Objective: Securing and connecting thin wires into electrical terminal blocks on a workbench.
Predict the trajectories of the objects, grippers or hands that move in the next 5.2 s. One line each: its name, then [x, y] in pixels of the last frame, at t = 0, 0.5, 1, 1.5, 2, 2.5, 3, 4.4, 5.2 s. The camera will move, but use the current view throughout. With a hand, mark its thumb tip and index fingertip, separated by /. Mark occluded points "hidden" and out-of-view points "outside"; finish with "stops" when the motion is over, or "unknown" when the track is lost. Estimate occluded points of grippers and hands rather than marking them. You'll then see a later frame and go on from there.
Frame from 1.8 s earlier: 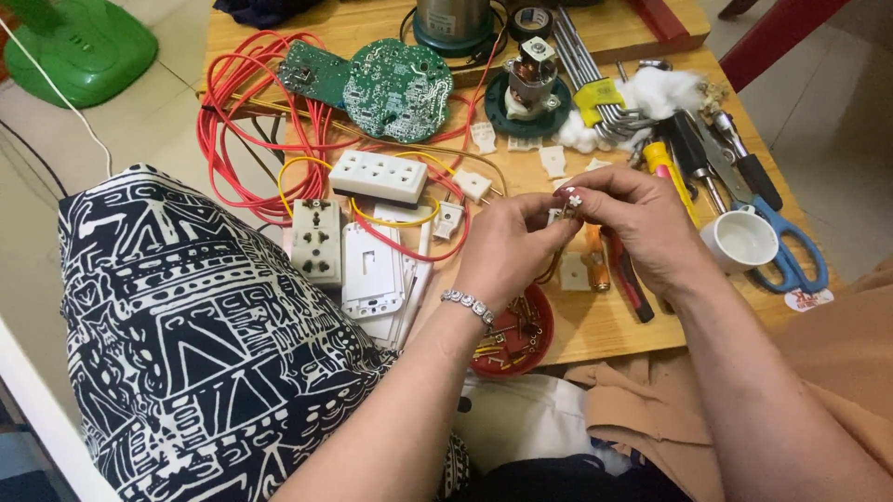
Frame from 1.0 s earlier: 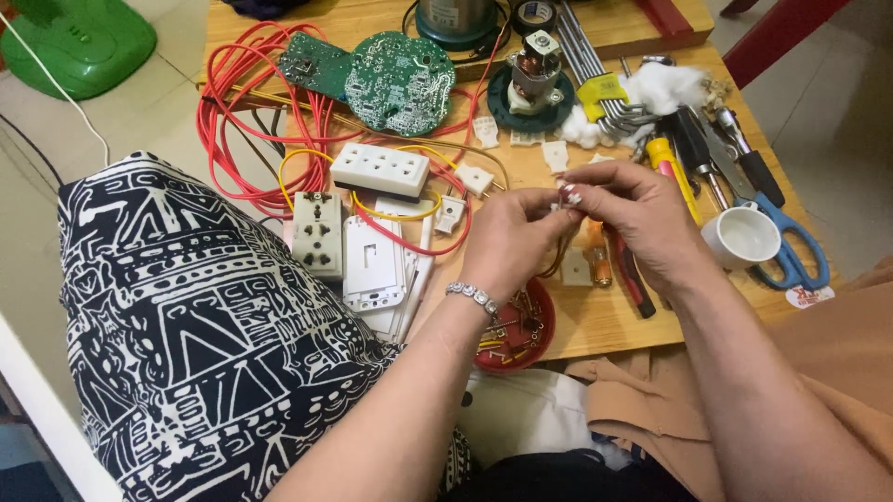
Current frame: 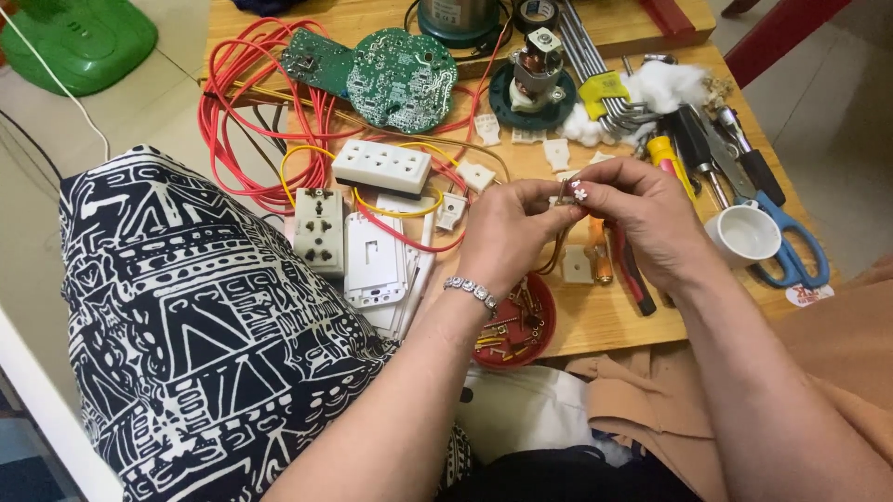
brown cord with brass prongs: [557, 252] [546, 246] [508, 180] [504, 162] stops
white plug base half: [562, 198] [548, 191] [511, 199] [524, 199] [527, 198] [529, 197] [529, 192] [533, 189] [537, 188]
left hand: [577, 219]/[569, 193] [567, 203]/[552, 185] [513, 168]/[494, 169] [531, 168]/[509, 167] [530, 171]/[511, 168] [530, 169]/[512, 165] [528, 167]/[508, 168] [534, 165]/[515, 162] [541, 168]/[523, 163]
right hand: [571, 188]/[576, 174] [562, 178]/[561, 163] [528, 208]/[521, 203] [539, 209]/[532, 208] [536, 212]/[531, 208] [541, 209]/[530, 204] [532, 209]/[523, 204] [540, 201]/[530, 196] [542, 199]/[530, 204]

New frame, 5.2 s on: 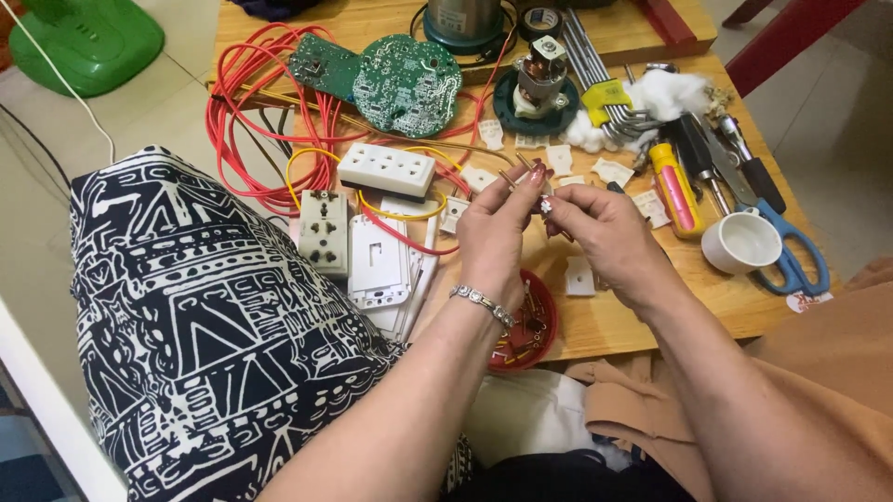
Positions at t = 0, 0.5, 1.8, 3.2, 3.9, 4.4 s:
brown cord with brass prongs: [507, 162] [570, 231] [543, 207] [540, 176] [524, 197] [531, 202]
white plug base half: [541, 192] [555, 186] [551, 186] [574, 163] [529, 195] [532, 200]
left hand: [545, 173]/[527, 167] [559, 170]/[537, 154] [548, 170]/[540, 165] [575, 175]/[576, 152] [518, 176]/[510, 178] [526, 178]/[517, 181]
right hand: [546, 204]/[534, 209] [558, 192]/[549, 199] [558, 201]/[548, 207] [569, 186]/[563, 187] [549, 216]/[536, 211] [549, 210]/[539, 210]

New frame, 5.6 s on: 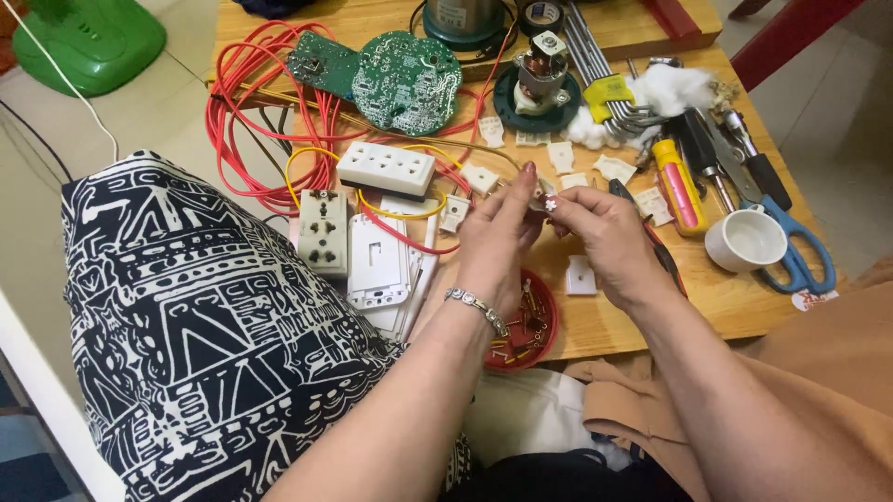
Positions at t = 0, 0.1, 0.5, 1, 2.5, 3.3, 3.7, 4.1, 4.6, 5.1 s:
brown cord with brass prongs: [511, 163] [512, 164] [508, 158] [502, 156] [532, 236] stops
white plug base half: [541, 192] [547, 189] [541, 182] [530, 182] [512, 183] [513, 184] [513, 185] [511, 183] [520, 182] [530, 180]
white plug cover half: [573, 181] [573, 181] [573, 181] [573, 181] [573, 181] [580, 190] [572, 165] [548, 165] [541, 182] [543, 192]
left hand: [536, 171]/[530, 182] [544, 171]/[537, 178] [531, 173]/[539, 178] [516, 174]/[523, 174] [526, 184]/[529, 187] [527, 185]/[528, 191] [528, 187]/[527, 195] [524, 183]/[525, 189] [529, 196]/[533, 192] [533, 194]/[539, 184]
right hand: [544, 200]/[540, 212] [551, 196]/[547, 207] [542, 196]/[531, 199] [538, 200]/[529, 206] [581, 215]/[594, 207] [600, 203]/[603, 205] [597, 188]/[594, 184] [572, 189]/[567, 187] [554, 198]/[560, 190] [549, 193]/[560, 158]

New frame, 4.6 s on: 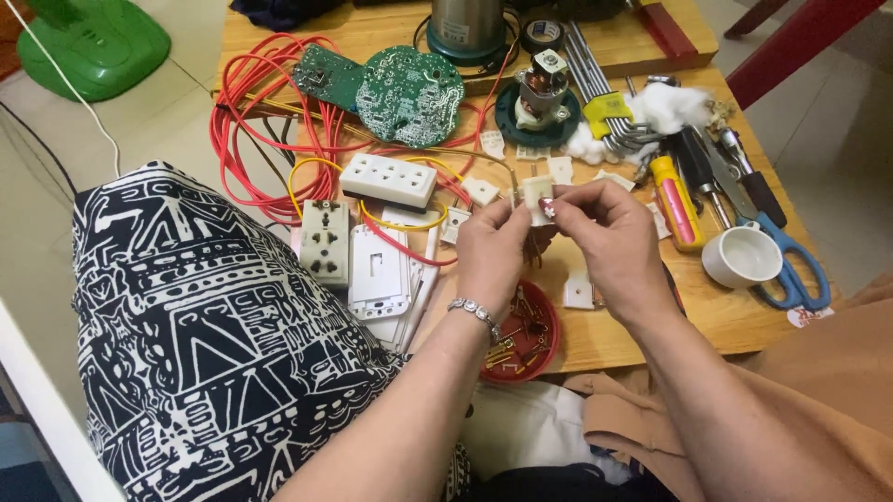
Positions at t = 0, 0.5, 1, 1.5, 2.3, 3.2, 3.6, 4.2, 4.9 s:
brown cord with brass prongs: [534, 251] [533, 251] [532, 252] [545, 251] [550, 238] [556, 245] [501, 161] [537, 221] [557, 222]
white plug base half: [518, 194] [528, 193] [538, 191] [547, 183] [549, 185] [552, 197] hidden hidden hidden
white plug cover half: [539, 199] [541, 208] [554, 203] [564, 196] [563, 185] [564, 196] [510, 188] [534, 186] [525, 203]
left hand: [527, 209]/[530, 204] [531, 207]/[536, 197] [538, 218]/[544, 189] [546, 211]/[561, 185] [559, 200]/[565, 181] [572, 222]/[566, 203] [524, 183]/[510, 192] [515, 175]/[519, 184] [511, 174]/[514, 194]
right hand: [551, 211]/[557, 203] [546, 206]/[556, 172] [555, 199]/[561, 170] [569, 190]/[573, 163] [575, 200]/[574, 158] [563, 199]/[563, 170] [543, 221]/[533, 216] [552, 204]/[548, 217] [537, 227]/[539, 198]

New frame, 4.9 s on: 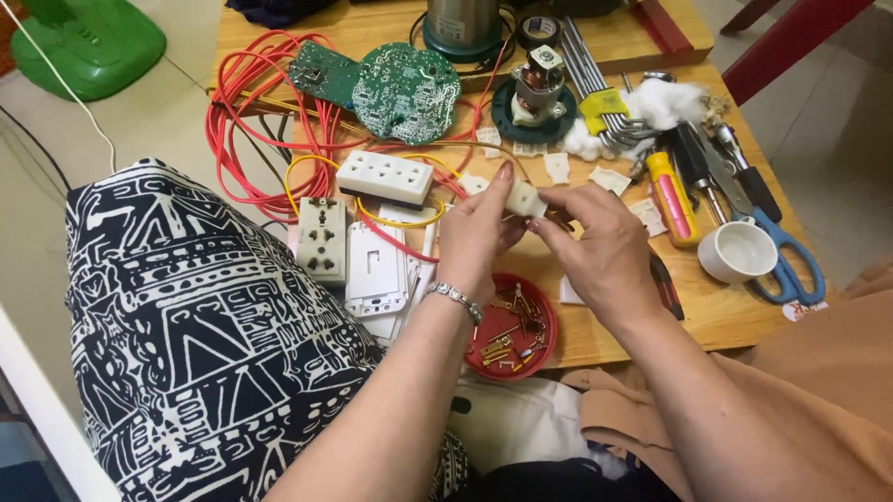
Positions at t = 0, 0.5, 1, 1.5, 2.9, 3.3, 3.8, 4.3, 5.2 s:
brown cord with brass prongs: [555, 218] [540, 229] [544, 224] [543, 189] [564, 226] [564, 229] [567, 234] [559, 239] [556, 244]
white plug base half: hidden [506, 209] [512, 209] [538, 181] [540, 190] [543, 187] [545, 199] [538, 204] [535, 218]
white plug cover half: [523, 199] [556, 170] hidden hidden hidden [575, 220] stops
left hand: [509, 170]/[513, 191] [483, 185]/[498, 197] [489, 184]/[499, 199] [515, 172]/[519, 176] [550, 203]/[538, 189] [546, 205]/[531, 191] [548, 215]/[537, 196] [552, 213]/[537, 199] [544, 199]/[530, 202]
right hand: [535, 223]/[538, 194] [566, 203]/[574, 189] [531, 232]/[535, 189] [553, 208]/[561, 177] [550, 194]/[558, 181] [560, 196]/[566, 191] [561, 208]/[572, 197] [551, 215]/[555, 200] [541, 219]/[545, 201]

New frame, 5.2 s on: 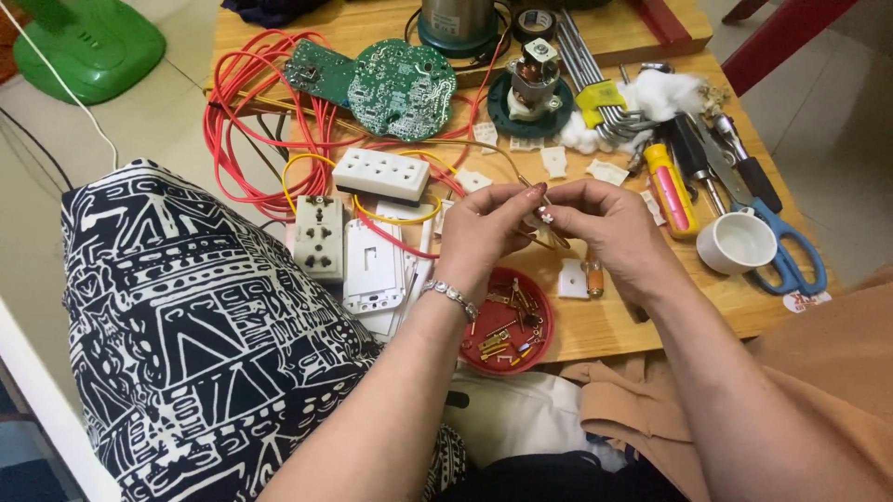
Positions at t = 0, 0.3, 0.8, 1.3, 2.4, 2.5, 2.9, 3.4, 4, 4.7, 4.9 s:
brown cord with brass prongs: [554, 237] [534, 234] [535, 236] [540, 237] [555, 217] [555, 215] [559, 219] [556, 220] [559, 224] [559, 231] [564, 234]
white plug base half: [533, 212] [521, 203] [527, 205] [540, 214] [567, 192] [566, 188] [554, 191] [547, 192] [548, 191] [546, 200] [549, 206]
left hand: [541, 192]/[527, 196] [513, 177]/[506, 190] [523, 179]/[514, 189] [541, 192]/[528, 197] [534, 183]/[531, 179] [521, 175]/[525, 176] [526, 181]/[524, 180] [522, 184]/[517, 184] [534, 186]/[523, 180] [535, 183]/[522, 151] [538, 188]/[547, 135]
right hand: [539, 213]/[543, 194] [541, 223]/[538, 201] [541, 212]/[534, 198] [549, 204]/[537, 204] [580, 187]/[576, 187] [582, 187]/[578, 184] [561, 190]/[560, 188] [561, 190]/[560, 188] [557, 187]/[557, 183] [556, 189]/[553, 189] [557, 194]/[554, 196]

